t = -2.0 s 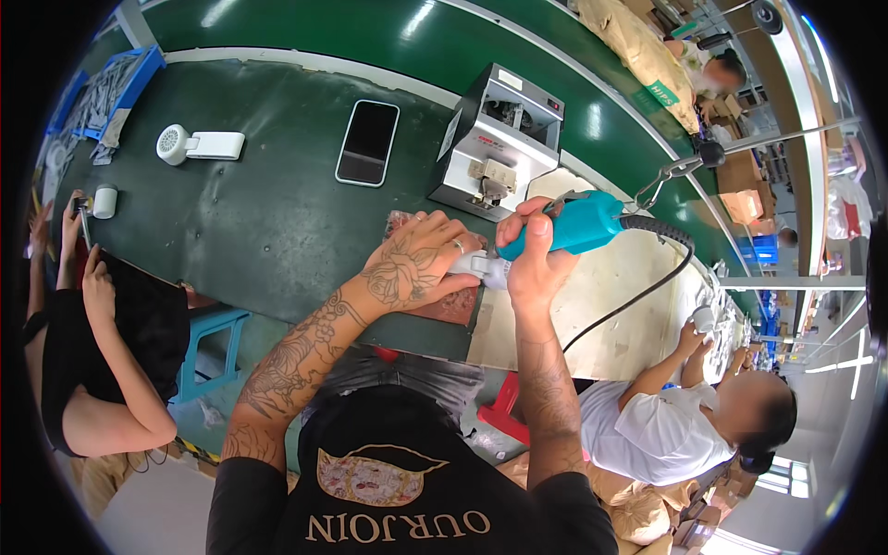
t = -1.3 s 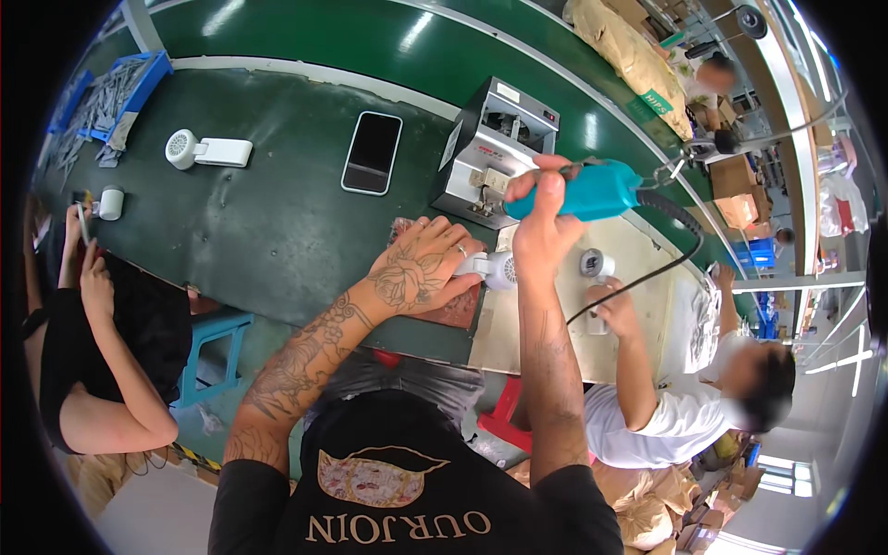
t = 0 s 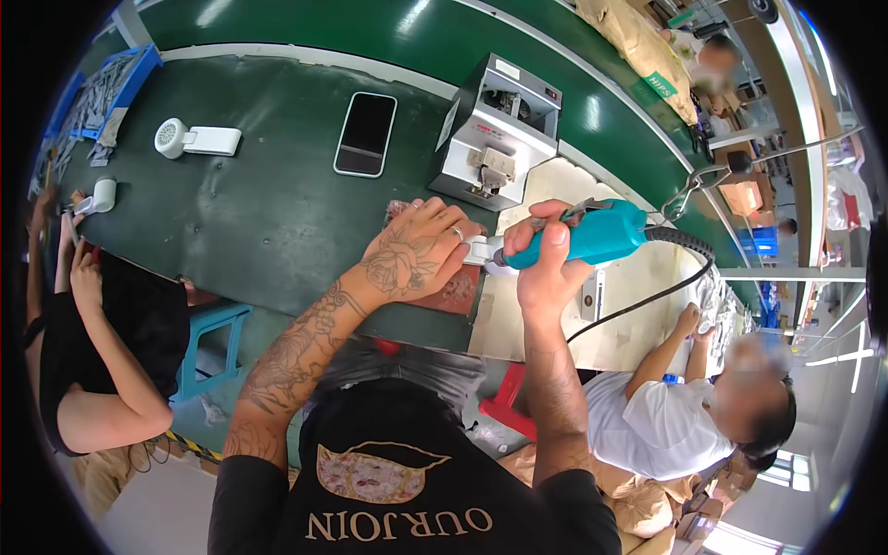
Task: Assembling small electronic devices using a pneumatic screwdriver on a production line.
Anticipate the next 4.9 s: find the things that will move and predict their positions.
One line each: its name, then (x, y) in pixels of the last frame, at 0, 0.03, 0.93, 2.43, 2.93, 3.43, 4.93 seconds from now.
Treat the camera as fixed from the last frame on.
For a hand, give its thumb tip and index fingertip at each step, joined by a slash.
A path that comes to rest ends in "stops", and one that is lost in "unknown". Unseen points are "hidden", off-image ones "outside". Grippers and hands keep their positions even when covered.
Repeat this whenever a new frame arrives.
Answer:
teal powered screwdriver: (586, 236) (585, 237) (582, 264) (609, 373) (603, 190) (565, 156) (576, 162)
white handheld mini fan: (480, 251) (480, 252) (482, 271) (244, 135) stops
white handheld mini fan: (592, 294) (592, 294) (592, 294) (608, 274) (502, 273) (484, 254) (478, 250)
left hand: (459, 249)/(472, 230) (459, 249)/(472, 231) (464, 280)/(475, 256) (553, 271)/(548, 252) (484, 283)/(477, 252) (473, 265)/(475, 234) (466, 258)/(468, 231)
right hand: (548, 218)/(537, 208) (546, 220)/(535, 210) (558, 257)/(537, 240) (583, 382)/(570, 334) (574, 168)/(559, 152) (529, 141)/(520, 139) (545, 141)/(533, 136)

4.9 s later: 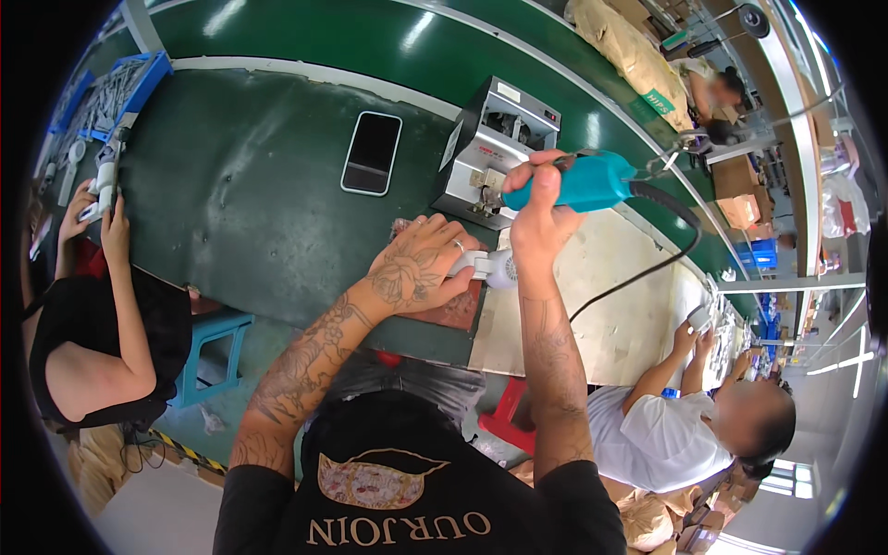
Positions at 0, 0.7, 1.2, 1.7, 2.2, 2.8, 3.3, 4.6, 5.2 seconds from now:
teal powered screwdriver: (576, 183) (589, 251) (573, 255) (571, 257) (598, 363) (608, 409) (597, 369) (575, 200) (569, 233)
white handheld mini fan: (483, 266) (486, 264) (486, 263) (488, 278) (260, 136) (213, 126) stops
white handheld mini fan: hidden hidden hidden (624, 287) (624, 287) (613, 284) (591, 303) (485, 271) (481, 270)
left hand: (469, 274)/(472, 248) (467, 271)/(468, 251) (467, 274)/(466, 254) (469, 289)/(481, 264) (270, 181)/(264, 164) (610, 303)/(594, 281) (567, 298)/(566, 280) (474, 288)/(474, 254) (475, 293)/(478, 256)
right hand: (546, 164)/(535, 158) (554, 239)/(542, 223) (543, 246)/(527, 243) (549, 255)/(528, 246) (573, 376)/(562, 327) (581, 416)/(577, 373) (566, 377)/(564, 333) (538, 184)/(525, 182) (539, 221)/(523, 222)

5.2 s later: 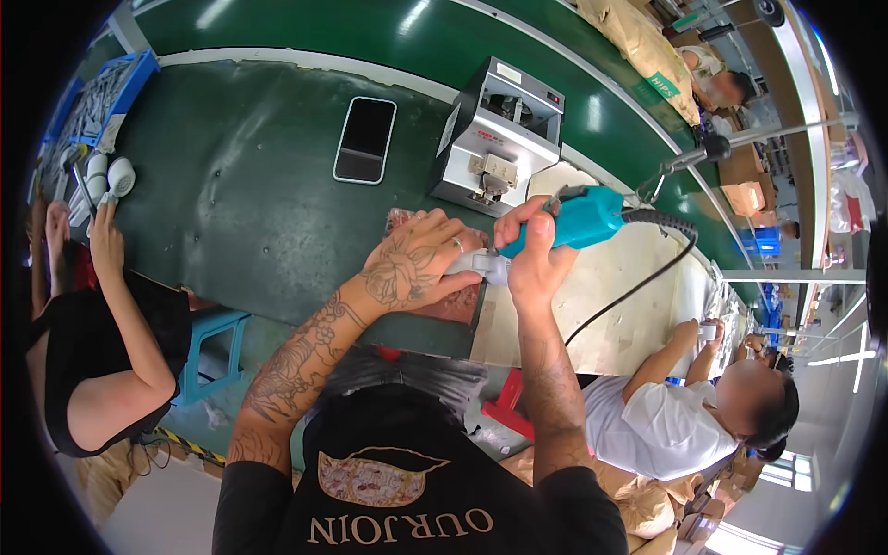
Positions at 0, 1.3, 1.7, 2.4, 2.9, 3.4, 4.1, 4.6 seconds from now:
teal powered screwdriver: (572, 222) (578, 164) (572, 180) (576, 253) (574, 248) (604, 349) (580, 267) (555, 258)
white handheld mini fan: (477, 265) (478, 263) (479, 265) (474, 264) (476, 261) (312, 155) (167, 119) (167, 119)
left hand: (473, 284)/(476, 245) (464, 268)/(472, 239) (460, 267)/(471, 243) (464, 269)/(474, 241) (465, 268)/(474, 243) (299, 190)/(288, 166) (287, 184)/(276, 164) (279, 181)/(269, 161)
right hand: (539, 210)/(522, 210) (541, 141)/(528, 139) (528, 162)/(517, 162) (540, 241)/(522, 234) (542, 244)/(524, 238) (591, 361)/(571, 316) (551, 260)/(559, 227) (516, 258)/(545, 227)

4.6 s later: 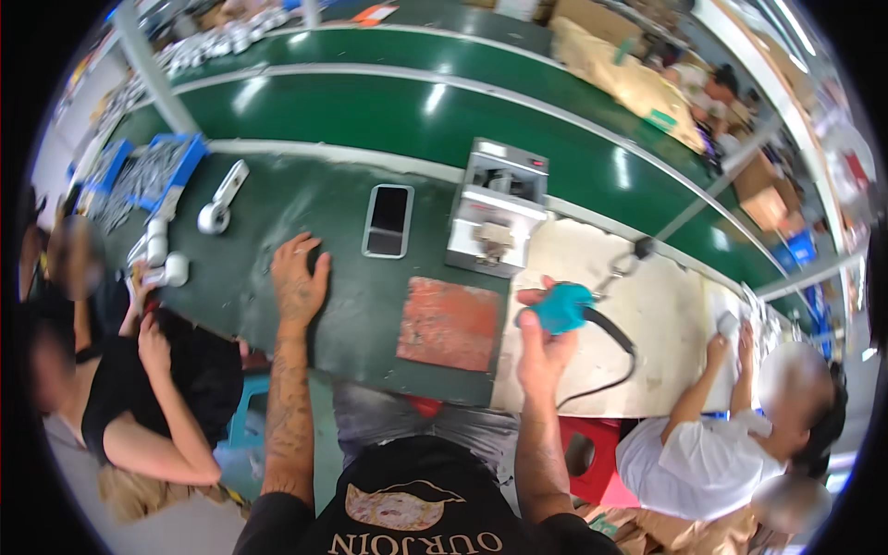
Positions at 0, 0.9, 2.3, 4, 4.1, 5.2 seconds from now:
teal powered screwdriver: (558, 308) (575, 257) (536, 283) (634, 331) (633, 322) (571, 258)
white handheld mini fan: hidden (754, 338) (754, 338) (515, 322) (510, 323) (485, 305)
left hand: (324, 258)/(315, 241) (321, 259)/(314, 246) (320, 258)/(314, 246) (501, 335)/(498, 320) (496, 334)/(493, 320) (488, 325)/(491, 297)
right hand: (522, 312)/(547, 282) (586, 270)/(566, 236) (501, 284)/(520, 257) (625, 336)/(598, 300) (626, 328)/(595, 295) (534, 253)/(528, 245)

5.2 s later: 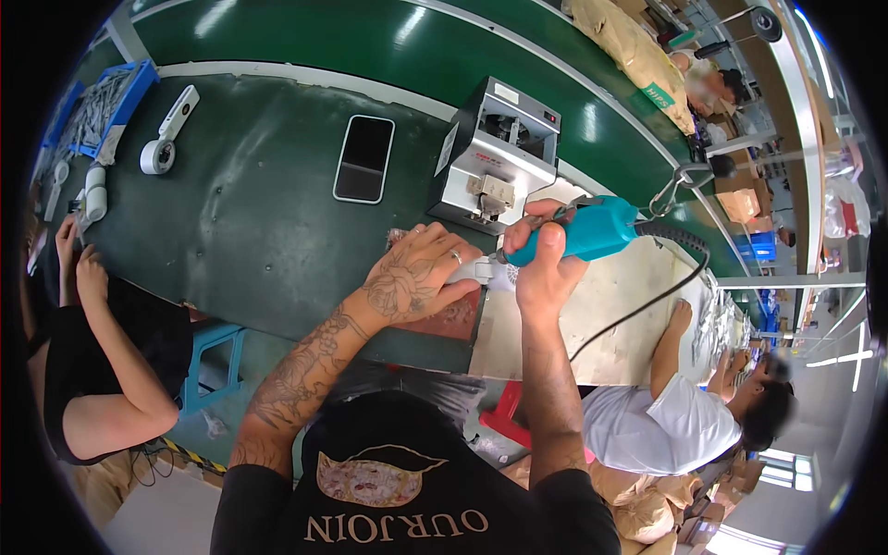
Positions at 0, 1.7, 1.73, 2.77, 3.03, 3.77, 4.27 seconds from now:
teal powered screwdriver: (583, 232) (595, 249) (595, 254) (566, 255) (600, 296) (564, 223) (541, 225)
white handheld mini fan: (480, 272) (486, 272) (486, 272) (476, 271) (484, 296) (200, 134) (200, 134)
left hand: (470, 286)/(474, 255) (461, 278)/(470, 256) (460, 279)/(469, 258) (459, 279)/(469, 255) (448, 317)/(464, 295) (277, 198)/(258, 168) (287, 205)/(280, 186)
right hand: (546, 221)/(531, 207) (558, 232)/(543, 219) (560, 241)/(545, 225) (532, 251)/(520, 245) (580, 298)/(553, 260) (534, 209)/(554, 198) (515, 219)/(538, 202)

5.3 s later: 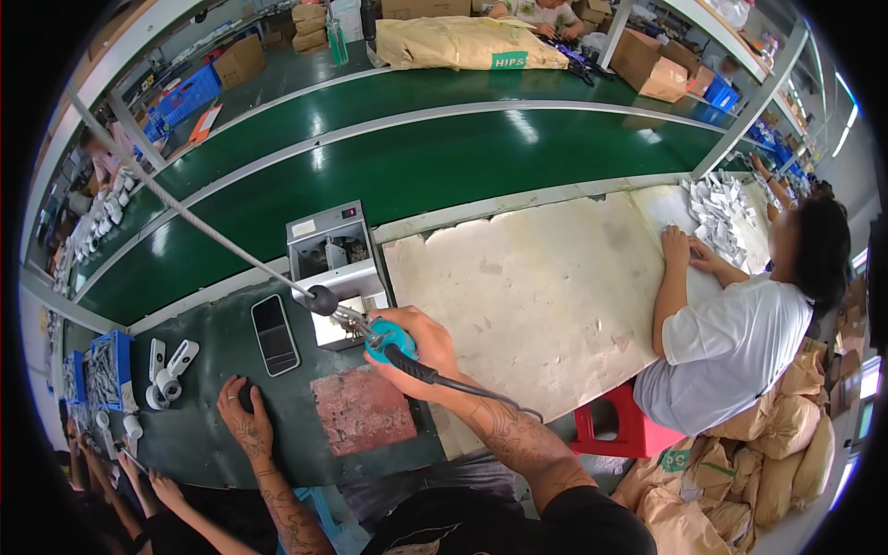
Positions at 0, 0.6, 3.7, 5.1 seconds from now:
right hand: (370, 353)/(380, 312) (367, 357)/(374, 319) (364, 367)/(374, 330) unknown

